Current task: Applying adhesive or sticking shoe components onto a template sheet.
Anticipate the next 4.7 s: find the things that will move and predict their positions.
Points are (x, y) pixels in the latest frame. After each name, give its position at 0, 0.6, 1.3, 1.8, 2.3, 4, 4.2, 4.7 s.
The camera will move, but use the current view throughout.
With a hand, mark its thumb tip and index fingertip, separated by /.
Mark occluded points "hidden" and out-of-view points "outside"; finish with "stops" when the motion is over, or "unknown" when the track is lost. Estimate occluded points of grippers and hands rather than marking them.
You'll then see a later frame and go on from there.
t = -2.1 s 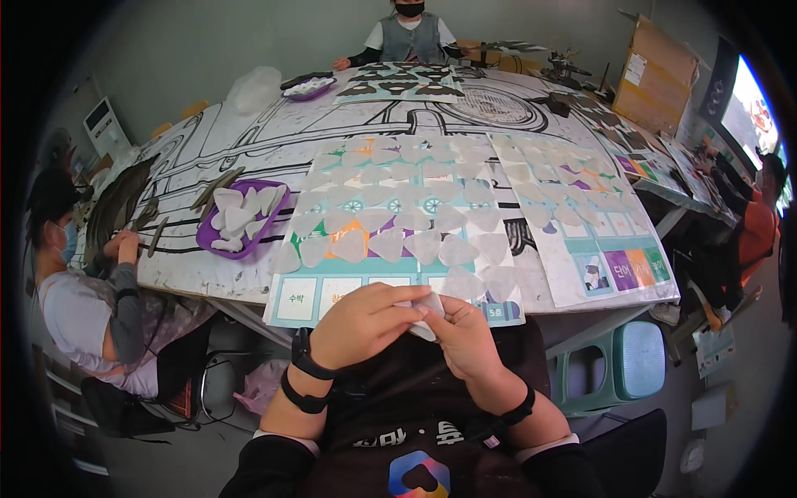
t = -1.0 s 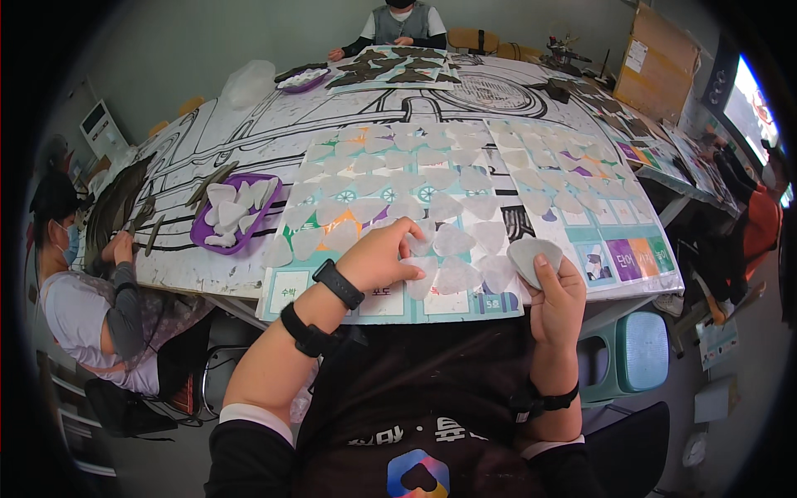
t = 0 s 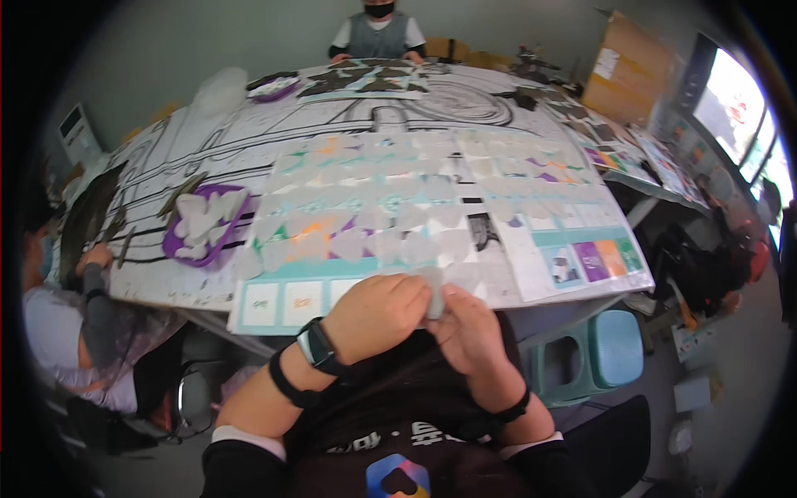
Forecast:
stack of white fabric pieces: (433, 296) (416, 294) (410, 311) (468, 285) (467, 292) (402, 326) (401, 324) (449, 288)
white fabric piece: hidden hidden hidden hidden hidden hidden (381, 327) (292, 285)
left hand: (408, 312)/(421, 293) (397, 295)/(402, 285) (385, 321)/(405, 311) (334, 272)/(336, 264) (334, 273)/(331, 272) (385, 336)/(400, 325) (365, 330)/(379, 322) (292, 276)/(290, 274)
right hand: (451, 290)/(430, 284) (428, 289)/(406, 281) (400, 310)/(386, 298) (480, 280)/(465, 268) (478, 288)/(465, 273) (402, 328)/(385, 312) (404, 325)/(387, 311) (461, 288)/(448, 268)

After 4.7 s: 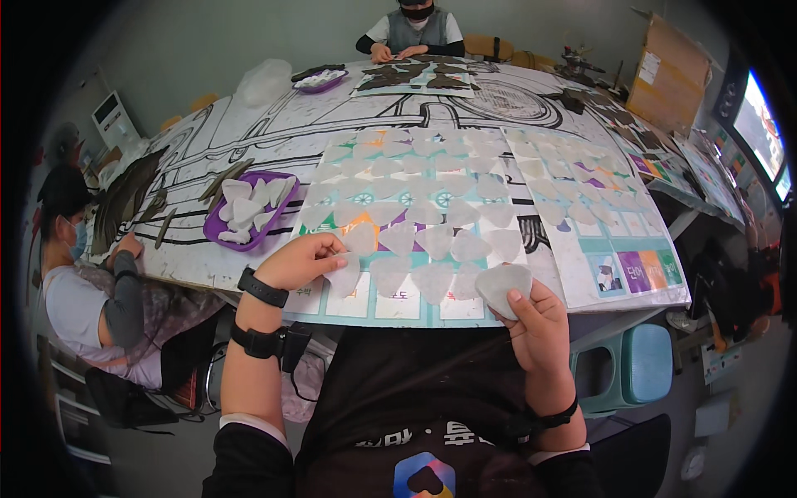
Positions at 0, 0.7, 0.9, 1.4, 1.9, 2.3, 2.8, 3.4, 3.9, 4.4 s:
stack of white fabric pieces: (503, 289) (502, 294) (499, 295) (450, 317) (449, 313) (444, 313) (446, 320) (468, 315) (478, 311) (477, 310)
white fabric piece: hidden hidden hidden hidden hidden hidden (437, 306) (330, 287) (312, 278) (306, 284)
left hand: (343, 264)/(342, 262) (352, 270)/(353, 249) (359, 315)/(360, 274) (432, 343)/(442, 323) (428, 318)/(435, 304) (428, 320)/(431, 310) (424, 325)/(427, 312) (319, 286)/(315, 279) (310, 272)/(305, 268) (301, 270)/(302, 268)
right hand: (516, 291)/(503, 269) (516, 296)/(502, 273) (513, 296)/(500, 273) (469, 310)/(443, 299) (460, 314)/(439, 298) (441, 330)/(437, 295) (450, 326)/(443, 295) (483, 313)/(471, 297) (497, 305)/(484, 294) (496, 305)/(481, 293)

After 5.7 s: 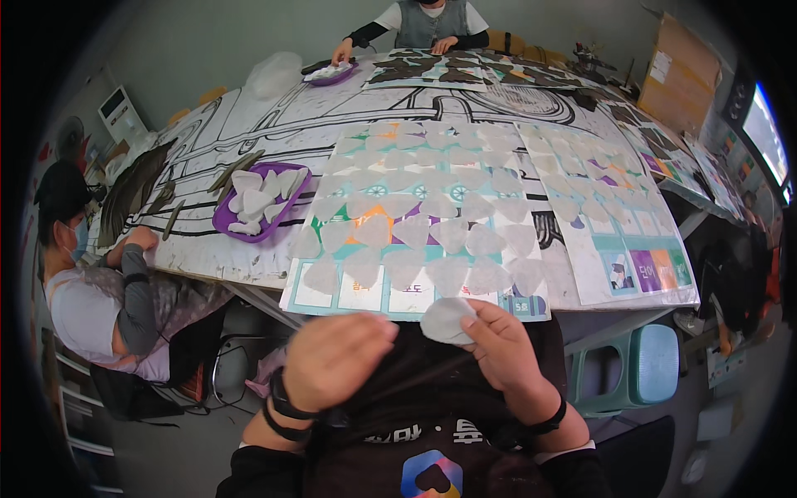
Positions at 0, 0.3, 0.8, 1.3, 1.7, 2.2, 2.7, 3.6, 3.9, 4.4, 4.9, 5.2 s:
stack of white fabric pieces: (447, 320) (442, 332) (444, 333) (489, 317) (585, 264) (563, 320) (547, 345) hidden hidden hidden (565, 319) (502, 328)
white fabric piece: hidden hidden (434, 320) (417, 333) (464, 314) (504, 313) (512, 310) (508, 309) (512, 306) stops
left hand: (374, 344)/(379, 321) (421, 347)/(434, 329) (424, 337)/(428, 324) (408, 334)/(405, 321) (468, 314)/(469, 277) (506, 309)/(516, 267) (511, 305)/(538, 278) (498, 316)/(498, 305) (501, 313)/(500, 307) (507, 324)/(514, 301) (494, 353)/(509, 316) (490, 351)/(511, 329)
right hand: (468, 317)/(451, 304) (453, 331)/(434, 311) (451, 338)/(435, 314) (504, 311)/(496, 299) (591, 260)/(589, 252) (568, 308)/(566, 300) (552, 330)/(550, 319) (523, 311)/(533, 324) (527, 311)/(537, 323) (540, 307)/(553, 314) (582, 307)/(581, 285) (521, 330)/(516, 293)

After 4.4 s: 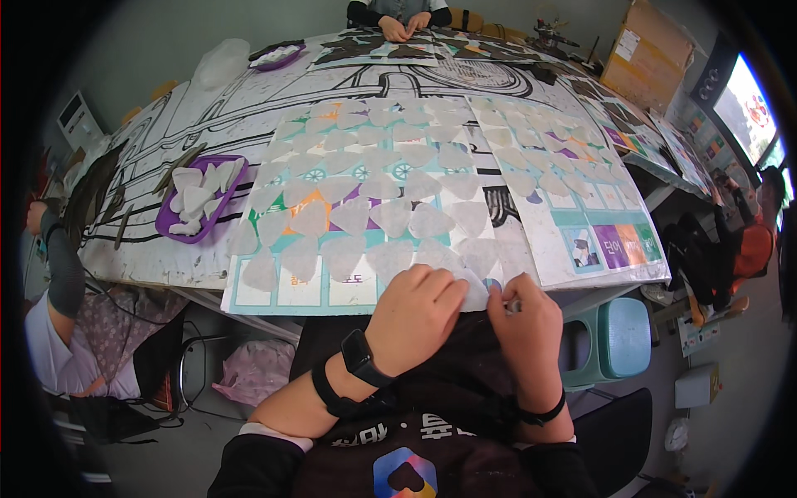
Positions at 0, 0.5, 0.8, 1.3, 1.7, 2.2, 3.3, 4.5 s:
stack of white fabric pieces: hidden (525, 304) (455, 318) (450, 325) (452, 347) (469, 326) (467, 296) (408, 328)
white fabric piece: hidden hidden hidden hidden (447, 329) (420, 314) (423, 298) (403, 294)
left hand: (461, 311)/(467, 286) (448, 345)/(461, 304) (443, 344)/(464, 320) (432, 321)/(439, 307) (426, 340)/(447, 335) (413, 311)/(418, 285) (410, 306)/(411, 270) (397, 341)/(402, 327)
right hand: (497, 291)/(512, 297) (544, 291)/(542, 266) (477, 318)/(469, 277) (468, 323)/(465, 276) (456, 332)/(461, 303) (450, 321)/(455, 312) (448, 289)/(461, 297) (422, 336)/(426, 282)

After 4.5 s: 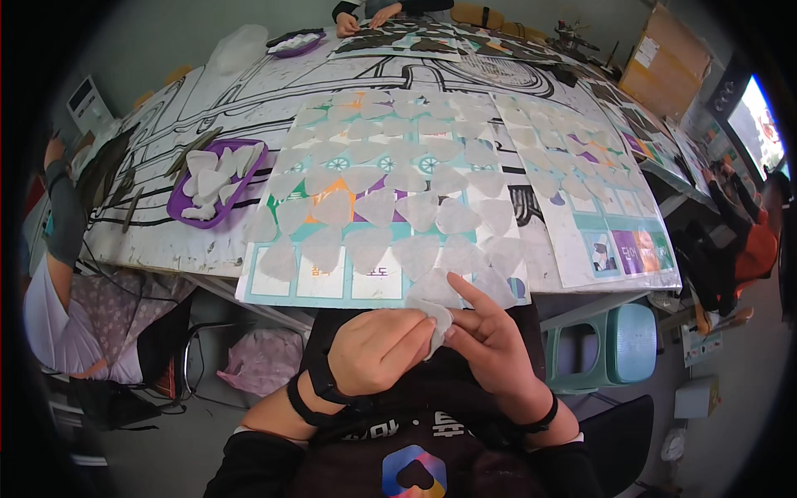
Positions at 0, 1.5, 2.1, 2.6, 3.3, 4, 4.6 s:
stack of white fabric pieces: (433, 324) (436, 344) (449, 329) (451, 332) (408, 329) (404, 360) (421, 339)
white fabric piece: hidden (406, 324) (385, 286) stops
white fabric piece: hidden hidden hidden hidden hidden (394, 349) (330, 292)
left hand: (422, 336)/(429, 322) (388, 321)/(386, 304) (378, 271)/(373, 271) (391, 343)/(396, 294) (391, 335)/(400, 323) (389, 353)/(389, 338) (332, 278)/(330, 274)
right hand: (447, 332)/(452, 278) (440, 335)/(446, 316) (460, 320)/(472, 302) (463, 324)/(475, 303) (426, 327)/(414, 296) (412, 350)/(416, 321) (433, 334)/(443, 312)

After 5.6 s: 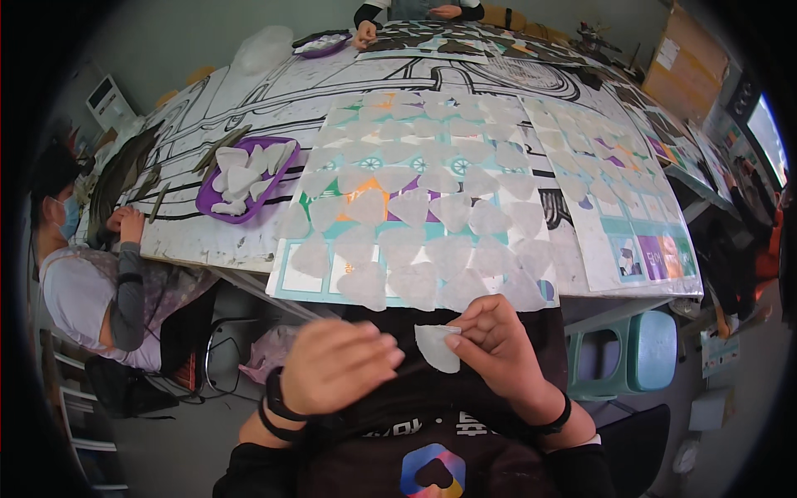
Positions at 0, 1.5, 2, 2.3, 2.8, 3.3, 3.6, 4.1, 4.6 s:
stack of white fabric pieces: (437, 346) (425, 357) (423, 361) (432, 350) stops
white fabric piece: hidden (415, 353) (388, 365) (287, 299) (311, 289) (308, 285) (300, 286) stops
left hand: (380, 370)/(394, 350) (409, 356)/(417, 341) (380, 358)/(382, 352) (278, 288)/(279, 279) (300, 281)/(294, 279) (298, 283)/(287, 283) (287, 284)/(278, 282) (283, 282)/(275, 277) (302, 303)/(308, 278)
right hand: (454, 341)/(464, 318) (439, 360)/(445, 331) (443, 356)/(449, 336) (451, 353)/(456, 333) stops

